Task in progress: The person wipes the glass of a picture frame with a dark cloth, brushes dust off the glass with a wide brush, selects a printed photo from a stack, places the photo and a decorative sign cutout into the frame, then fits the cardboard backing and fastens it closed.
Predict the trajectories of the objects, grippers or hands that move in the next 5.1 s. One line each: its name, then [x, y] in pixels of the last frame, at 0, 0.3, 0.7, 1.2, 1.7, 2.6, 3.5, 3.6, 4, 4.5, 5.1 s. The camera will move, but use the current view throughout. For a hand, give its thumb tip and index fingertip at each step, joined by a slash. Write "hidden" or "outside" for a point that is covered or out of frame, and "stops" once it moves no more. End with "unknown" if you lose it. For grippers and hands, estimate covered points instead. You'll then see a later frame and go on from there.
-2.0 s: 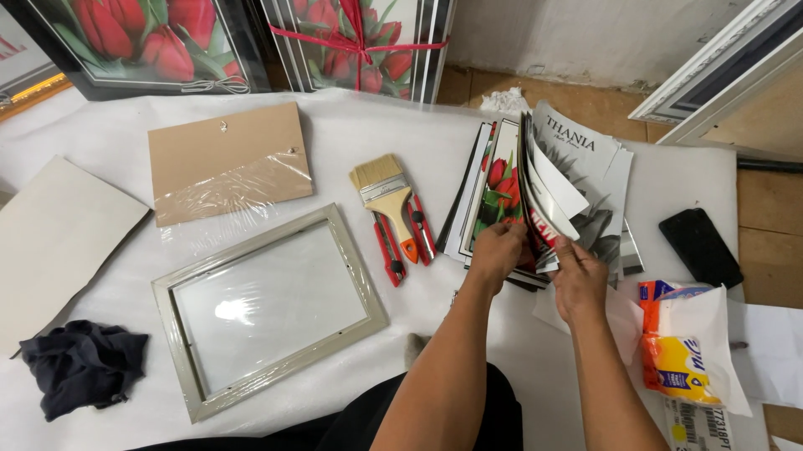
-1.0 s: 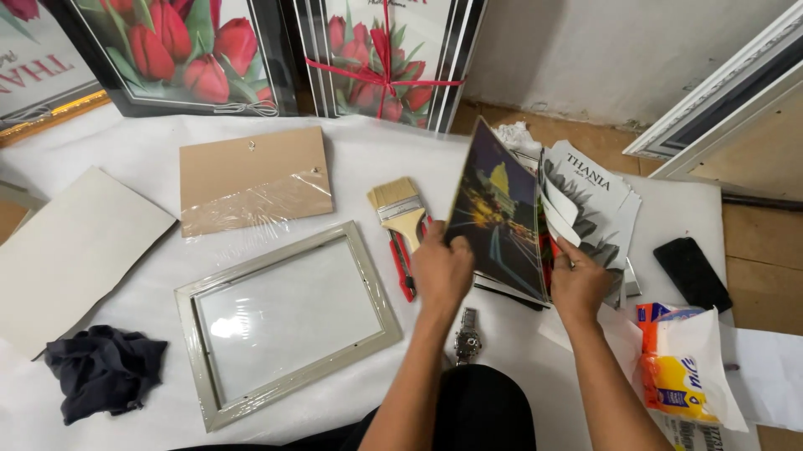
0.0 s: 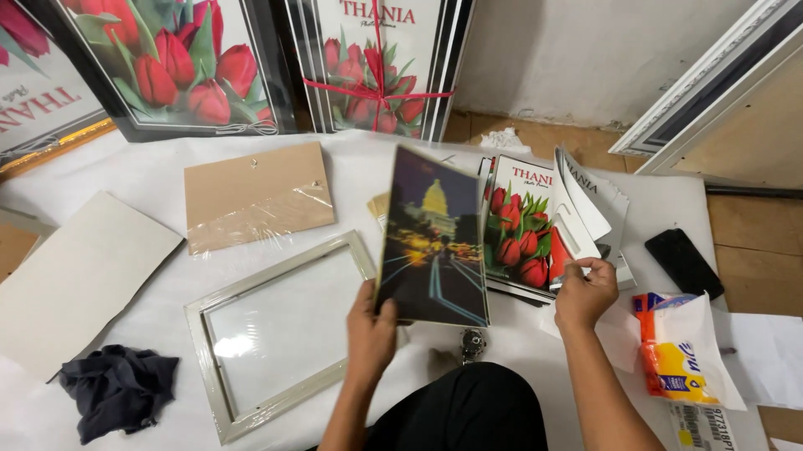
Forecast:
bunch of night city prints: [434, 236] [508, 232] [493, 214] [495, 212] [496, 214] [492, 211] stops
stack of Thania tulip prints: [587, 219] [578, 224] [558, 225] [557, 231] [564, 232] [561, 228] [561, 228] [561, 228] [572, 222] [564, 229] [569, 229]
left hand: [389, 306]/[394, 282] [477, 275]/[466, 236] [523, 236]/[481, 255] [498, 263]/[495, 263] [502, 263]/[487, 264] [498, 258]/[495, 260] [491, 257]/[485, 256] [491, 255]/[484, 255] [490, 256]/[483, 261] [486, 257]/[480, 258] [497, 245]/[466, 227]
right hand: [574, 267]/[579, 264] [552, 267]/[554, 263] [526, 272]/[526, 260] [507, 275]/[530, 249] [537, 268]/[535, 252] [528, 270]/[513, 266] [509, 288]/[520, 250] [524, 283]/[522, 252] [565, 275]/[553, 256] [515, 285]/[530, 259] [509, 278]/[529, 255]

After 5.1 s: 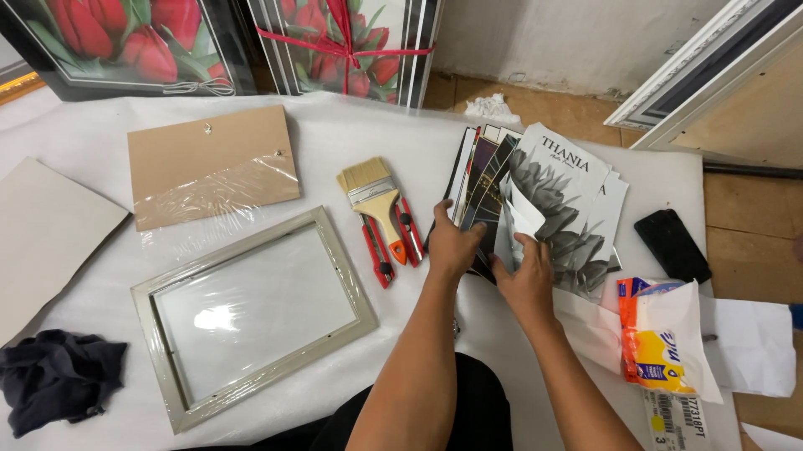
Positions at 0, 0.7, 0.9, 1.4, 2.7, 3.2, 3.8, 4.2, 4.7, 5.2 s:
night city print with Dunhill logo on its reverse: [487, 213] [461, 211] [407, 199] [307, 251] [235, 253] [366, 110] [459, 165] [445, 171] [378, 83] [386, 156]
bunch of night city prints: [479, 185] [417, 189] [337, 185] [348, 363] [258, 266] [371, 120] [460, 173] [446, 179] [408, 185] [408, 185]
gray picture frame with glass: [253, 317] [253, 317] [253, 317] [253, 317] [253, 317] [268, 313] [275, 314] [269, 317] [268, 316] [261, 317]
left hand: [483, 226]/[451, 205] [404, 240]/[407, 225] [334, 266]/[329, 242] [229, 287]/[240, 259] [169, 297]/[164, 279] [155, 283]/[141, 273] [188, 282]/[170, 269] stops
right hand: [495, 261]/[517, 236] [506, 260]/[511, 241] [511, 210]/[509, 206] [345, 244]/[341, 209] [283, 262]/[277, 254] [383, 175]/[389, 153] [459, 188]/[464, 188] [458, 201]/[461, 203] [418, 154]/[408, 144] [407, 173]/[402, 162]

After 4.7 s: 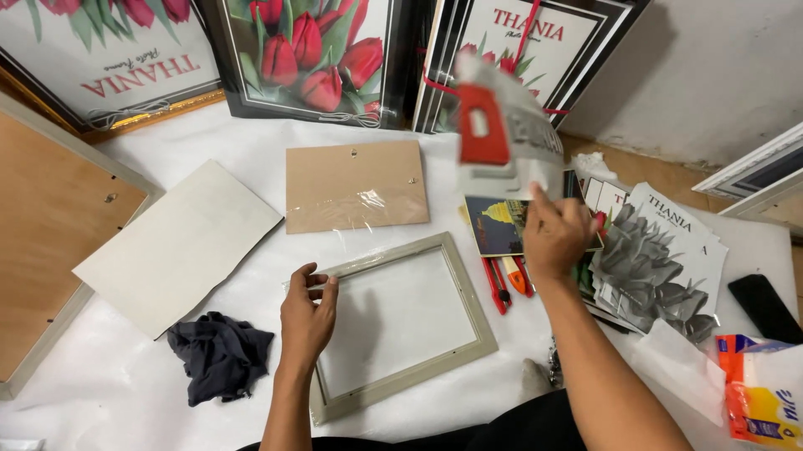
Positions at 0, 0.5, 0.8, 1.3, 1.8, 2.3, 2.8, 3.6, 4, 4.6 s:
night city print with Dunhill logo on its reverse: [508, 132] [499, 194] [516, 196] [525, 205] [494, 186] [502, 153] [512, 134] [378, 335] [382, 329] [387, 320]
left hand: [334, 279]/[314, 268] [334, 278]/[314, 271] [331, 285]/[314, 281] [287, 285]/[270, 285] [357, 332]/[345, 330] [414, 340]/[405, 345] [421, 350]/[402, 365] [311, 318]/[304, 321] [325, 319]/[282, 322] [340, 322]/[309, 304]
right hand: [537, 197]/[532, 187] [520, 212]/[517, 201] [543, 199]/[543, 190] [551, 200]/[552, 195] [551, 199]/[555, 187] [564, 183]/[565, 172] [571, 176]/[573, 166] [431, 360]/[406, 349] [457, 320]/[452, 313] [390, 322]/[393, 272]

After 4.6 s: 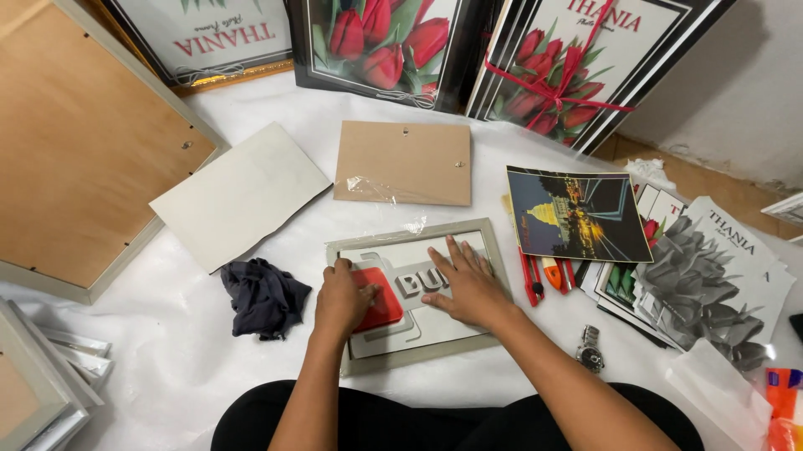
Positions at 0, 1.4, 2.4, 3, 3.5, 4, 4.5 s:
clear plastic wrap: [383, 200] [383, 200] [383, 200] [383, 200] [395, 219] [406, 237] [410, 266]
left hand: [375, 289]/[349, 268] [379, 338]/[354, 267] [382, 337]/[359, 270] [393, 282]/[372, 241] [389, 212]/[392, 197] [409, 232]/[396, 227] [391, 288]/[383, 262]
right hand: [424, 296]/[432, 250] [436, 323]/[422, 259] [444, 323]/[432, 255] [435, 327]/[425, 258] stops

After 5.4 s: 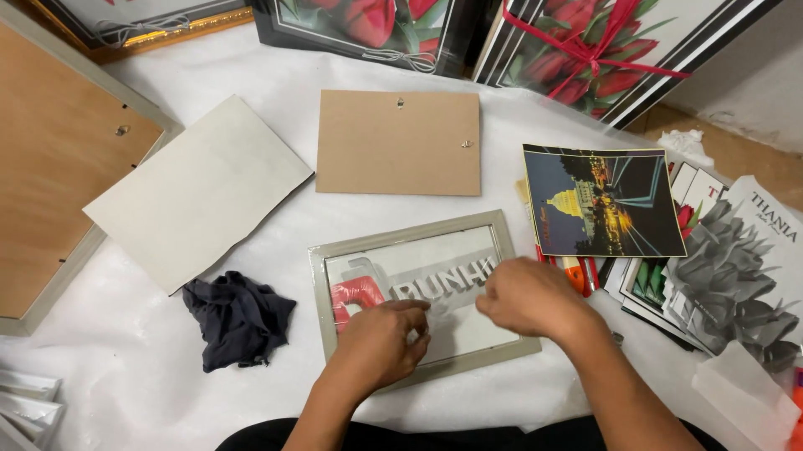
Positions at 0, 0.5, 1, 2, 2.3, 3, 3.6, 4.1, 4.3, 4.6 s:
brown cardboard backing: [399, 142] [399, 142] [399, 142] [399, 142] [399, 142] [399, 142] [397, 144] [400, 138] [399, 132] [396, 214]
left hand: [419, 340]/[413, 340] [419, 346]/[420, 350] [414, 342]/[412, 332] [420, 332]/[419, 316] [421, 312]/[425, 272] [448, 376]/[451, 292] [456, 346]/[457, 293] [461, 341]/[458, 292] [454, 345]/[457, 288] [453, 349]/[455, 284]
right hand: [492, 305]/[520, 322] [479, 323]/[448, 301] [454, 337]/[436, 322] [443, 323]/[445, 262] [439, 325]/[429, 265] [448, 251]/[456, 226] [408, 167]/[412, 125] [406, 158]/[411, 75] [416, 114]/[420, 82] [437, 237]/[438, 235]

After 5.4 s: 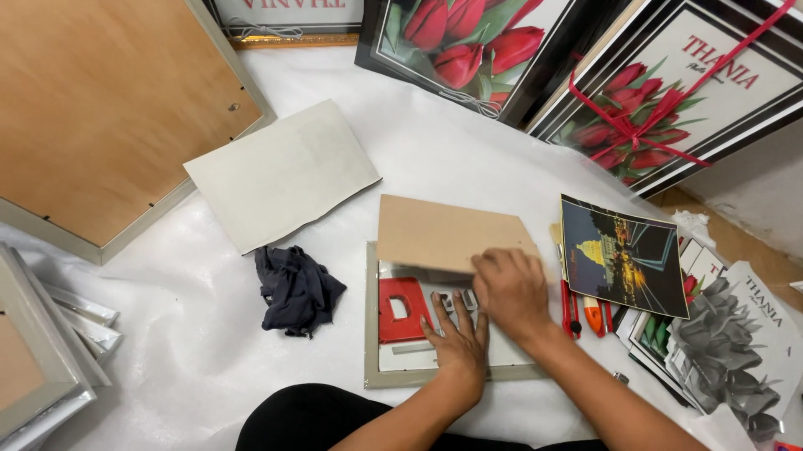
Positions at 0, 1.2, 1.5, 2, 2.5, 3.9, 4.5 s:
brown cardboard backing: [457, 238] [458, 261] [459, 261] [458, 260] [453, 262] [452, 272] [450, 262]
left hand: [469, 361]/[480, 310] [480, 368]/[473, 328] [479, 373]/[473, 330] [480, 373]/[475, 329] [483, 374]/[477, 329] [487, 358]/[480, 334] [377, 306]/[348, 296]
right hand: [478, 271]/[474, 257] [473, 244]/[461, 206] [471, 242]/[461, 209] [465, 239]/[458, 209] [459, 241]/[445, 213] [462, 259]/[453, 216] [520, 297]/[532, 290]

